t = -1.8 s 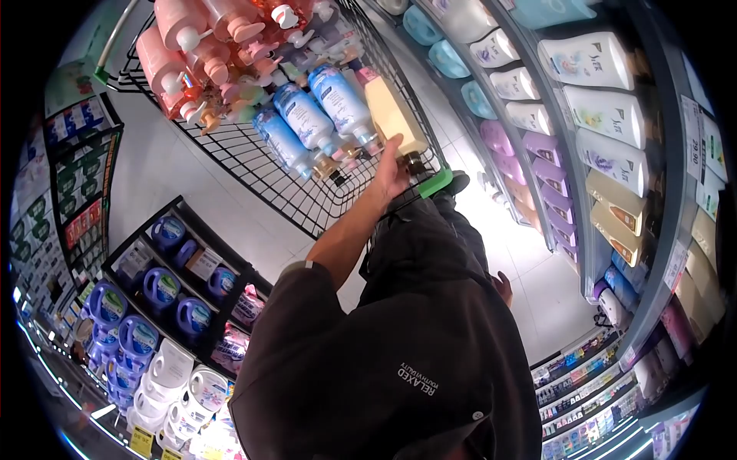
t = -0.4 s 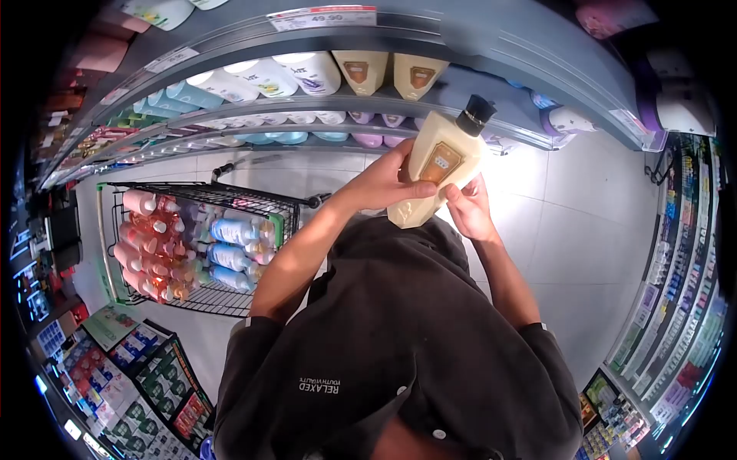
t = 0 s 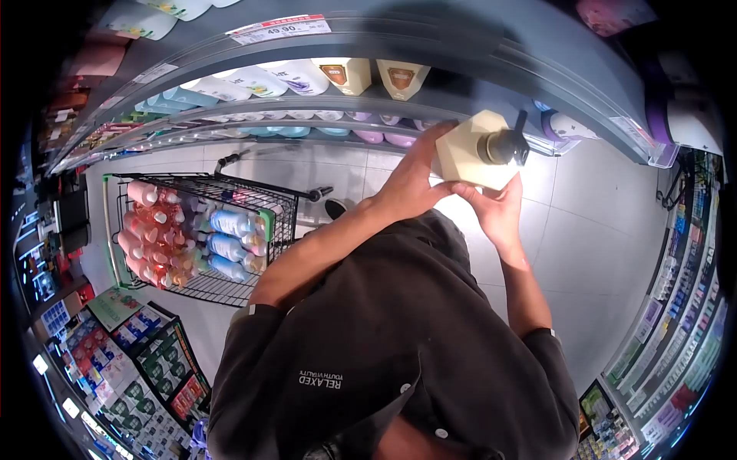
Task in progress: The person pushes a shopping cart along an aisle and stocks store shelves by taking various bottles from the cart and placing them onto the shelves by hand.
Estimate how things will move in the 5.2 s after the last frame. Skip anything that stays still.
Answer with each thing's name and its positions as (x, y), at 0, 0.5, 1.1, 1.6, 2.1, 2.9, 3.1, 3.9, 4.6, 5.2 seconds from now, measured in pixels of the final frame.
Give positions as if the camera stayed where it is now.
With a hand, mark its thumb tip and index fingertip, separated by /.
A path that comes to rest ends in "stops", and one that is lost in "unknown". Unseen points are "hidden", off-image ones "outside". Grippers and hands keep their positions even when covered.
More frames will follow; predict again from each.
cream pump bottle with brown label: (478, 152) (468, 103) (466, 77) (462, 75) (447, 89) stops
blue and white pump bottle: (228, 246) (228, 246) (228, 246) (228, 246) (228, 246) (220, 243) (227, 243) (301, 268) (520, 198) (545, 127)
left hand: (460, 188)/(451, 126) (452, 122)/(434, 84) (454, 103)/(433, 72) (456, 98)/(433, 78) (359, 199)/(352, 184) (231, 231)/(222, 254) (240, 230)/(230, 251) (274, 322)/(272, 258) (517, 213)/(502, 167) (524, 129)/(527, 99)
right hand: (453, 184)/(478, 144) (455, 125)/(478, 91) (454, 97)/(461, 74) (455, 96)/(467, 73) (463, 147)/(480, 124) (364, 243)/(377, 228) (361, 256)/(372, 242) (329, 199)/(312, 237) (526, 210)/(530, 178) (539, 140)/(559, 116)

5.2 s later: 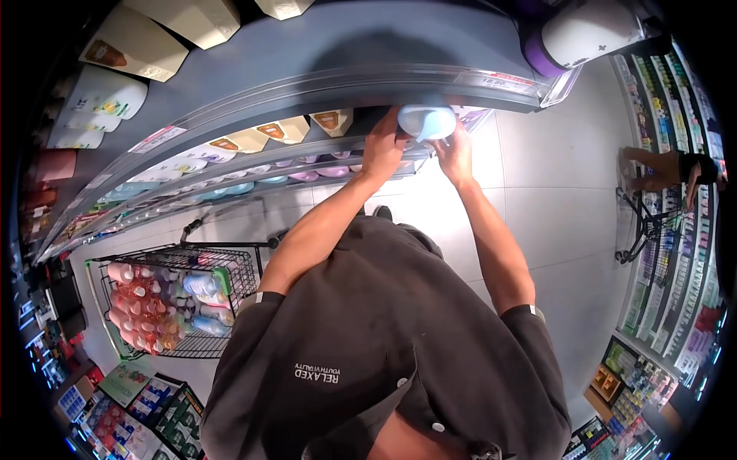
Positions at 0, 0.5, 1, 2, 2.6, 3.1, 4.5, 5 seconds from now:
left hand: (406, 132)/(400, 102) (427, 117)/(409, 105) (407, 129)/(389, 103) (259, 142)/(222, 150) (257, 135)/(223, 148) (259, 137)/(224, 149) (338, 334)/(333, 332) (319, 310)/(310, 308)
right hand: (428, 136)/(440, 105) (432, 120)/(440, 110) (406, 157)/(414, 140) (249, 157)/(246, 120) (254, 145)/(278, 106) (255, 140)/(267, 104) (315, 139)/(335, 108) (314, 136)/(337, 105)

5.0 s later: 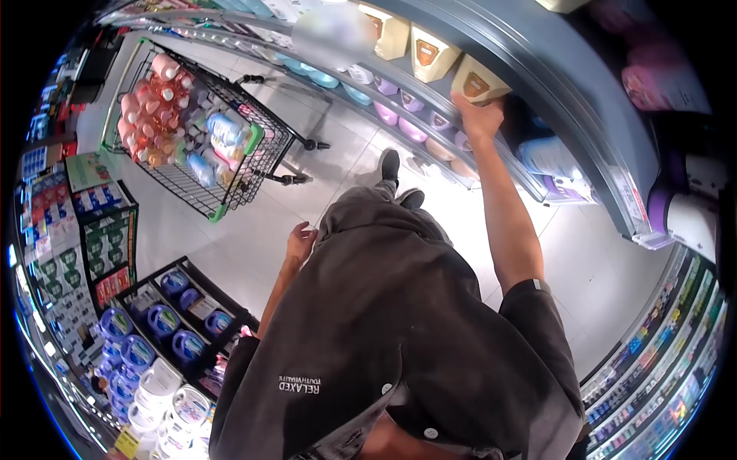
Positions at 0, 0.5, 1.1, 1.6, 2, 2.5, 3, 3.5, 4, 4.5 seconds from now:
cream pump bottle with brown label: (479, 82) (477, 70) (471, 66) hidden hidden hidden hidden hidden hidden hidden
blue and white pump bottle: (225, 130) (225, 130) (225, 130) (225, 130) (225, 130) (223, 131) (199, 148) (430, 180) (496, 140) (510, 128)
left hand: (314, 231)/(305, 223) (319, 259)/(315, 252) (321, 268)/(313, 258) (270, 224)/(271, 225) (224, 140)/(216, 142) (214, 122)/(228, 124) (165, 169)/(183, 120) (383, 182)/(411, 127) (474, 136)/(495, 106) (499, 129)/(502, 106)
right hand: (453, 94)/(489, 90) (457, 78)/(484, 66) (450, 65)/(465, 57) (454, 137)/(467, 119) (380, 216)/(395, 203) (336, 212)/(352, 203) (244, 98)/(225, 126) (431, 197)/(447, 162) (499, 161)/(524, 136) (510, 135)/(527, 136)

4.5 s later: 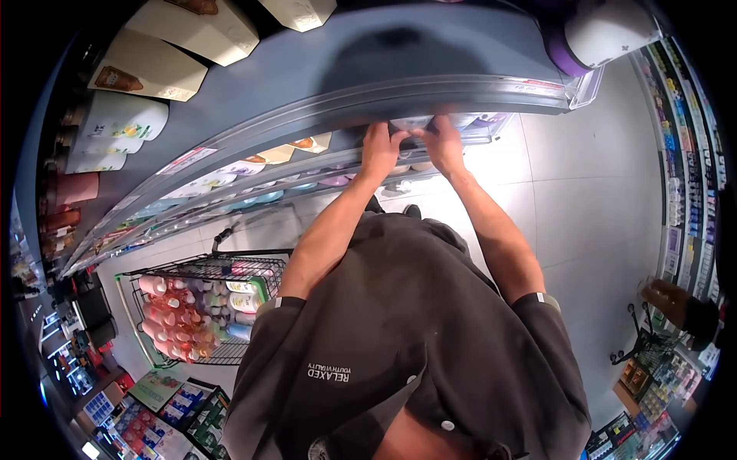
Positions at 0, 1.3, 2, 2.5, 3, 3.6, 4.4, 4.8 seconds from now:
blue and white pump bottle: (240, 331) (240, 331) (241, 331) (207, 341) (254, 295) (355, 176) (354, 137) (356, 134)
left hand: (404, 133)/(389, 114) (262, 319)/(256, 318) (251, 322)/(251, 341) (221, 362)/(215, 347) (210, 311)/(186, 291) (338, 185)/(318, 156) (352, 140)/(334, 126) (351, 140)/(333, 125)
right hand: (415, 130)/(428, 116) (405, 222)/(406, 211) (316, 295)/(319, 282) (236, 306)/(245, 308) (256, 301)/(254, 284) (361, 175)/(354, 144) (363, 137)/(368, 129) (375, 153)/(376, 130)

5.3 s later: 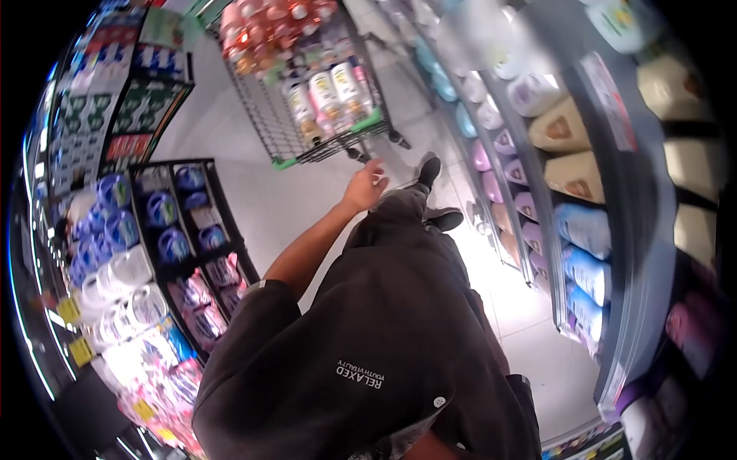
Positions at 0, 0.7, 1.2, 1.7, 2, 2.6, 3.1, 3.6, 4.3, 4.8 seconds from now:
wire shopping cart with green corners: (302, 75) (302, 75) (302, 75) (302, 75) (296, 73) (304, 78) (307, 69) (305, 56) stops
left hand: (385, 181)/(380, 158) (252, 152)/(253, 133) (94, 193)/(96, 177) (270, 166)/(274, 152) (271, 160)/(257, 135) (281, 162)/(266, 151) (282, 156)/(274, 149) (272, 130)/(263, 124) (267, 126)/(262, 122) (278, 135)/(271, 129)
right hand: (459, 297)/(468, 290) (412, 203)/(423, 199) (395, 225)/(408, 229) (388, 182)/(403, 172) (366, 117)/(391, 105) (372, 112)/(381, 108) (369, 100)/(377, 98) (360, 81)/(366, 75) (357, 80)/(363, 77) (362, 83)/(370, 75)

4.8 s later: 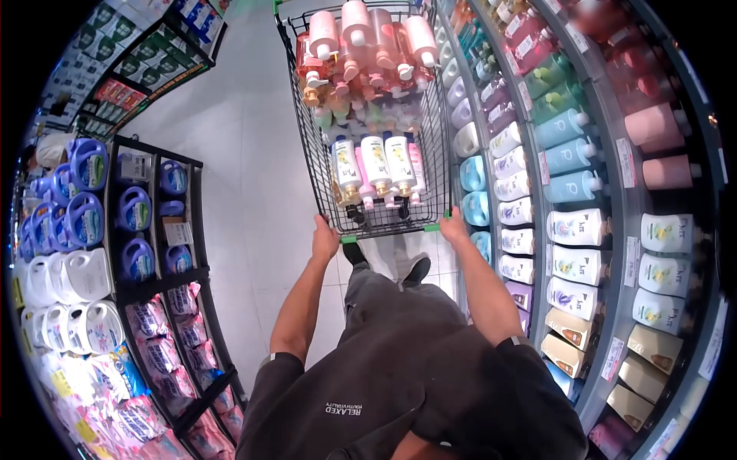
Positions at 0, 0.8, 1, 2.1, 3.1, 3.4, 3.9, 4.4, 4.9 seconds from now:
wire shopping cart with green corners: (368, 127) (402, 183) (406, 192) (395, 206) stops
white bottle with gold pump: (374, 161) (374, 161) (374, 161) (374, 161) (430, 252) (466, 92) (486, 137) (477, 119) (466, 101)
white bottle with gold pump: (346, 164) (346, 164) (346, 164) (346, 164) (346, 164) (346, 164) (346, 164) (373, 233) (393, 253)
left hand: (331, 228)/(324, 216) (363, 293)/(353, 285) (352, 296)/(352, 291) (405, 294)/(395, 276) (445, 290)/(433, 246) (499, 122)/(483, 77) (488, 116)/(476, 80) (400, 250)/(380, 229) (406, 273)/(377, 253)
right hand: (443, 218)/(449, 208) (444, 287)/(463, 284) (444, 307)/(453, 305) (453, 352)/(455, 343) (449, 367)/(453, 361) (452, 372)/(455, 367) (444, 381)/(447, 378) (455, 378)/(458, 374) (438, 297)/(440, 286)

